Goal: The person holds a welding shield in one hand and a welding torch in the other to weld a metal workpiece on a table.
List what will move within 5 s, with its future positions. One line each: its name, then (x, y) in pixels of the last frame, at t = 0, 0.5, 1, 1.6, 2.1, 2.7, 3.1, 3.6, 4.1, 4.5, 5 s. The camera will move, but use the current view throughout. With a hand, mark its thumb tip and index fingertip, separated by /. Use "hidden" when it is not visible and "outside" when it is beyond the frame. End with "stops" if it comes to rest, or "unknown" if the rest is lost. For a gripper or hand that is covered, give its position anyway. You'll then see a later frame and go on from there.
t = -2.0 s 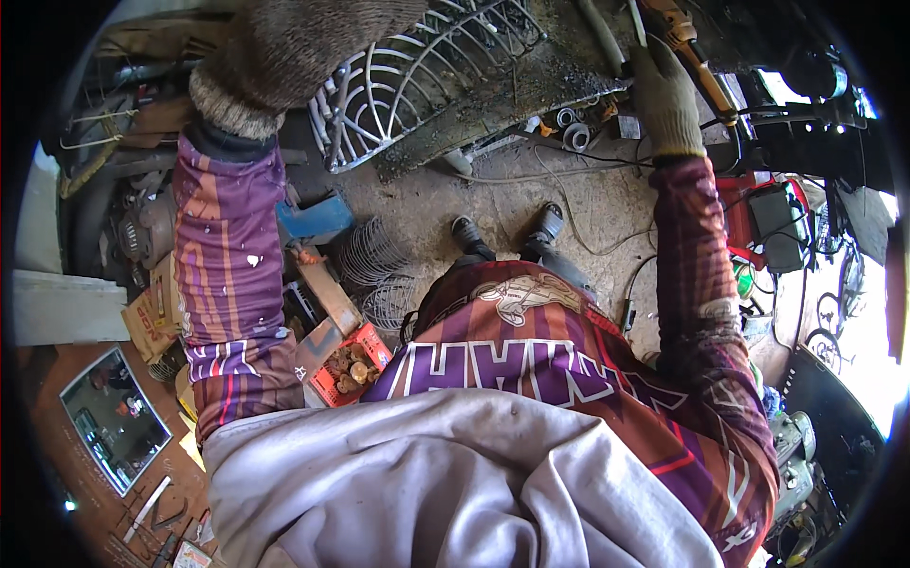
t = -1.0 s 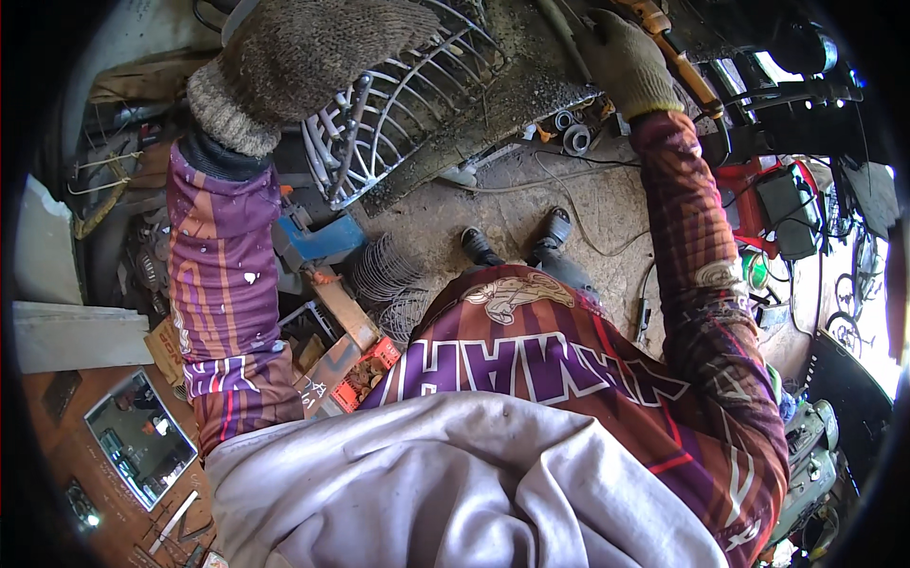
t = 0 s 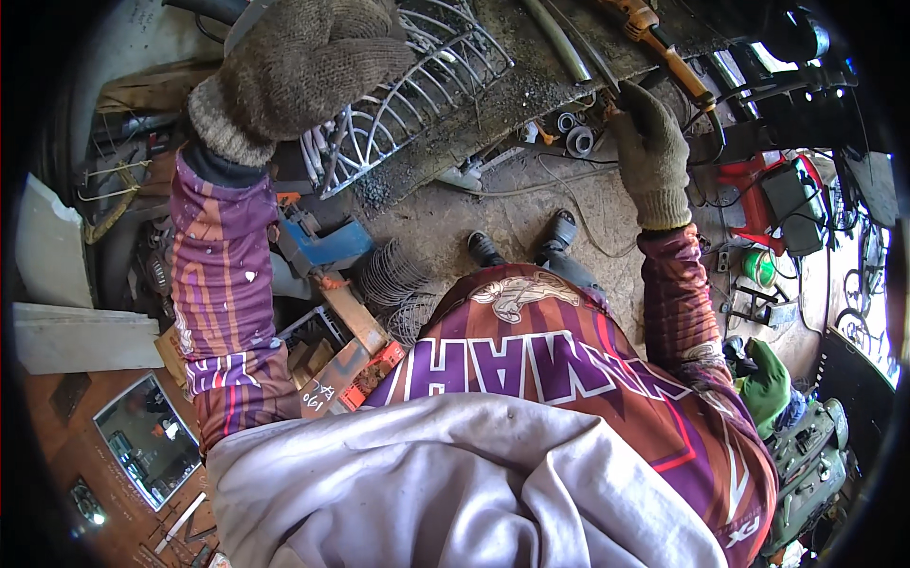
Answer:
curved metal wire basket: (405, 92) (405, 81) (391, 82) (396, 79) (391, 72) (386, 52) (404, 47) (407, 42) (467, 40) stops
left hand: (363, 69)/(383, 53) (310, 56)/(315, 22) (276, 101)/(283, 55) (348, 143)/(296, 75) (295, 100)/(258, 82) (278, 84)/(252, 82) (294, 58)/(259, 44) (303, 26)/outside (435, 119)/(421, 25) (435, 130)/(401, 46) (434, 136)/(397, 52)
right hand: (620, 112)/(629, 89) (630, 130)/(636, 107) (620, 119)/(623, 98) (625, 127)/(627, 104) (628, 137)/(630, 114) (629, 135)/(629, 112) (619, 132)/(618, 109) (618, 138)/(617, 116) stops

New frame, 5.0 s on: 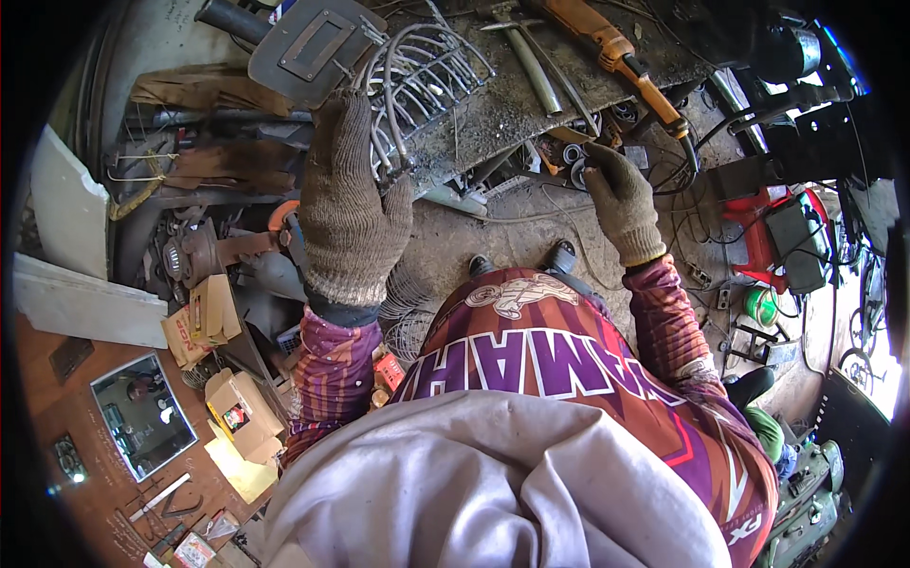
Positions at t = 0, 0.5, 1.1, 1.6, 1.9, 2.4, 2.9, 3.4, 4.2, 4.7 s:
curved metal wire basket: (419, 85) (414, 89) (385, 80) (409, 100) (425, 107) (480, 110) (446, 105) (405, 111) (385, 113) (399, 120)
left hand: (395, 168)/(357, 100) (379, 149)/(340, 99) (303, 112)/(256, 82) (351, 66)/(339, 43) (357, 99)/(344, 70) (358, 113)/(343, 79) (353, 120)/(336, 67) (347, 111)/(326, 65) (286, 150)/(273, 144) (335, 167)/(305, 142)
right hand: (590, 172)/(589, 151) (593, 170)/(592, 151) (599, 179)/(597, 159) (591, 180)/(587, 160) (597, 196)/(595, 177) (577, 213)/(580, 193) (563, 218)/(569, 200) (583, 209)/(586, 190) (583, 198)/(584, 183) (573, 205)/(575, 188)

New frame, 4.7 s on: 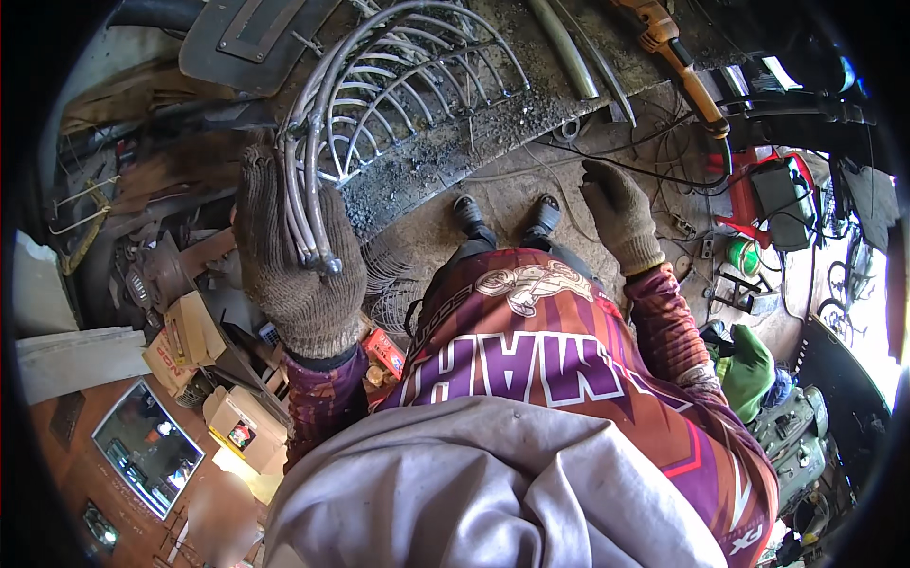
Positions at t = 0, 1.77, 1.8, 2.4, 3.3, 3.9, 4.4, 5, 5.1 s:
curved metal wire basket: (391, 102) (337, 94) (337, 94) (420, 87) (412, 77) (418, 90) stops
left hand: (324, 191)/(274, 161) (200, 182)/(215, 119) (225, 159)/(225, 117) (291, 86)/(271, 37) (320, 52)/(294, 0) (366, 100)/(295, 16) (339, 129)/(250, 57) (344, 127)/(285, 67) (349, 115)/(286, 50)
right hand: (589, 187)/(589, 168) (548, 151)/(560, 65) (541, 118)/(552, 43) (511, 59)/(506, 47) (594, 90)/(581, 82) (639, 153)/(627, 138) (639, 174)/(627, 168) (619, 178)/(622, 159) (622, 147)/(637, 122)

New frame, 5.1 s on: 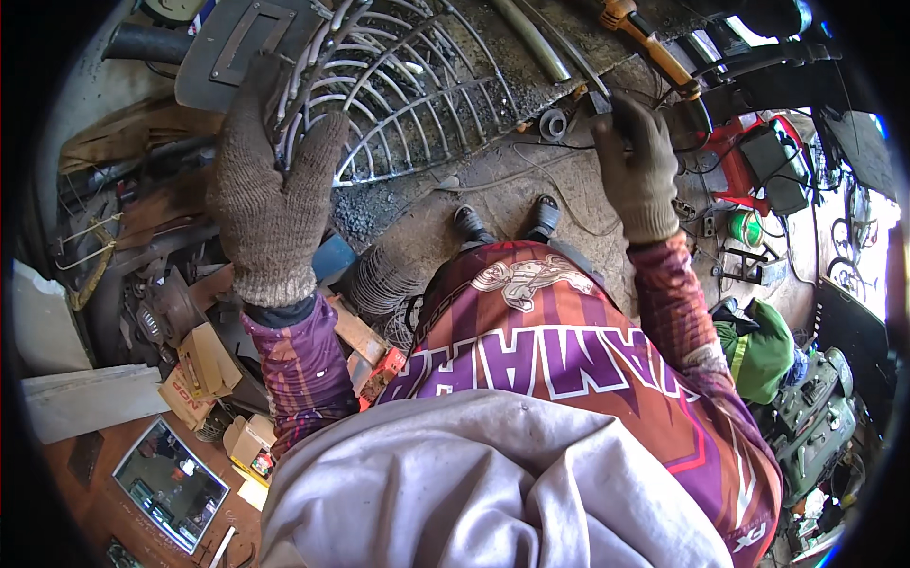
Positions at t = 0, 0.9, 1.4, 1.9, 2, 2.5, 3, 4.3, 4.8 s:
curved metal wire basket: (398, 92) (408, 101) (410, 104) (409, 108) stops
thin-handled chipping hammer: (566, 45) (575, 23) (591, 157) (556, 175) (565, 182) (565, 173) (561, 167) (551, 169) (613, 58)
left hand: (340, 115)/(278, 63) (309, 86)/(289, 51) (308, 101)/(296, 54) (291, 105)/(298, 55) (287, 105)/(299, 57) (300, 92)/(282, 56) (285, 108)/(298, 60) (299, 100)/(310, 47) (313, 81)/(283, 43)
right hand: (603, 123)/(613, 98) (584, 48)/(583, 37) (598, 200)/(591, 173) (574, 221)/(570, 190) (573, 222)/(568, 190) (577, 221)/(573, 184) (586, 221)/(582, 189) (579, 220)/(574, 189) (615, 94)/(617, 74)

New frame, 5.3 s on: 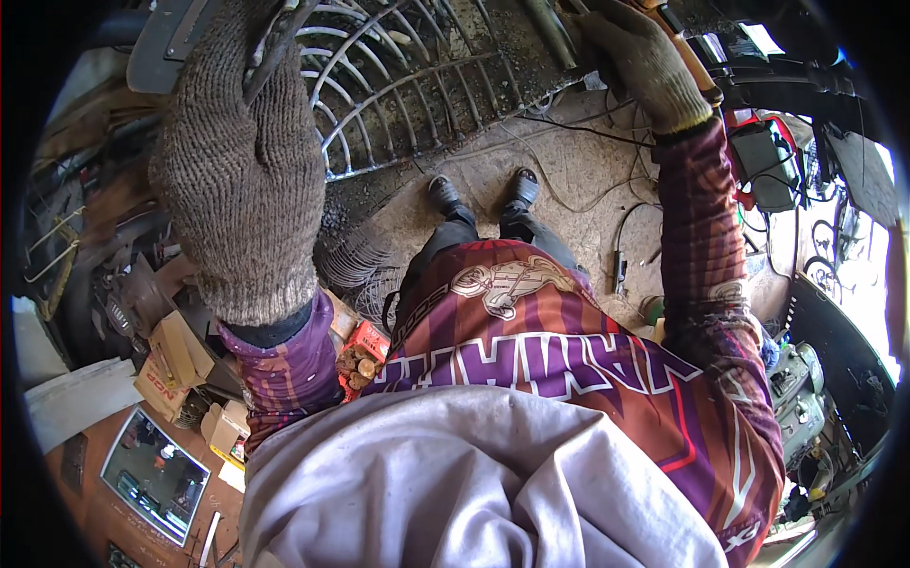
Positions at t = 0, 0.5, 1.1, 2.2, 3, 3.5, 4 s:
curved metal wire basket: (398, 85) (391, 80) (338, 88) (380, 56) (391, 94) stops
grey handheld welding shield: (173, 40) (173, 40) (173, 40) (173, 40) (220, 21) (214, 18) (79, 387)
welding torch (electrode holder with rod): hidden hidden hidden hidden hidden (826, 82) (807, 69)
left hand: (253, 70)/(232, 32) (272, 65)/(236, 27) (266, 90)/(231, 56) (266, 123)/(168, 29) (204, 85)/(203, 81) (192, 90)/(192, 79) (159, 448)/(150, 412)
right hand: (590, 29)/(573, 4) (571, 11)/outside (596, 196)/(603, 166) (591, 235)/(591, 231) (606, 241)/(601, 245) (727, 140)/(721, 136) (795, 64)/(770, 39)

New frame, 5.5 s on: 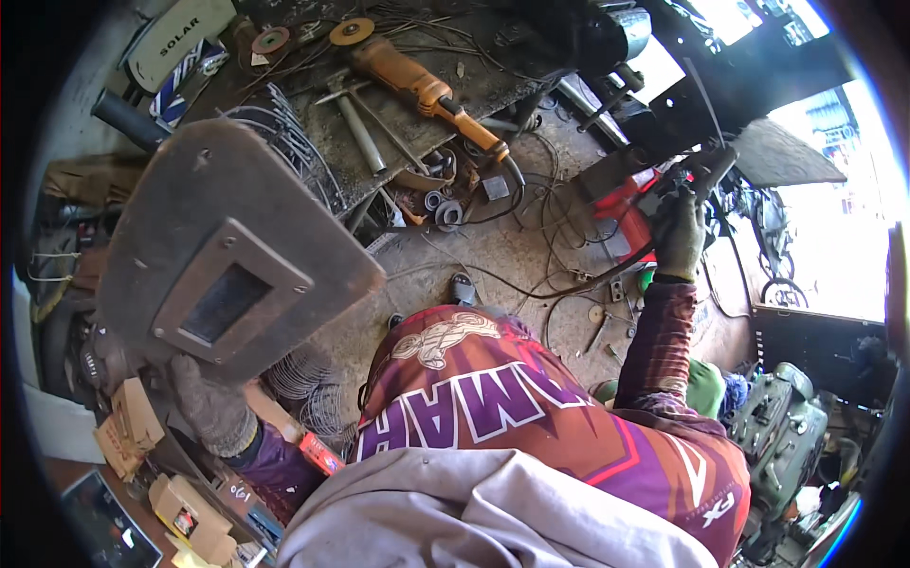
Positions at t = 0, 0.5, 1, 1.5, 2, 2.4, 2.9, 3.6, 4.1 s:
grey handheld welding shield: (235, 256) (190, 293) (214, 359) (229, 371) (274, 335) (241, 323) (250, 304) (313, 254) (314, 249)
welding torch (electrode holder with rod): (697, 182) (600, 235) (473, 222) (470, 204) (465, 196) (464, 196) (460, 202) (452, 199) (445, 196)
left hand: (200, 362)/(173, 341) (207, 377)/(161, 370) (206, 447)/(191, 415) (219, 455)/(202, 420) (233, 424)/(215, 399) (214, 422)/(202, 393) (223, 402)/(203, 385) (261, 322)/(226, 316) (253, 337)/(214, 310)
right hand: (685, 198)/(674, 198) (575, 254)/(584, 227) (489, 274)/(482, 240) (486, 260)/(480, 229) (482, 255)/(479, 226) (479, 259)/(478, 227) (480, 261)/(482, 225) (480, 255)/(479, 225) (479, 252)/(478, 222)

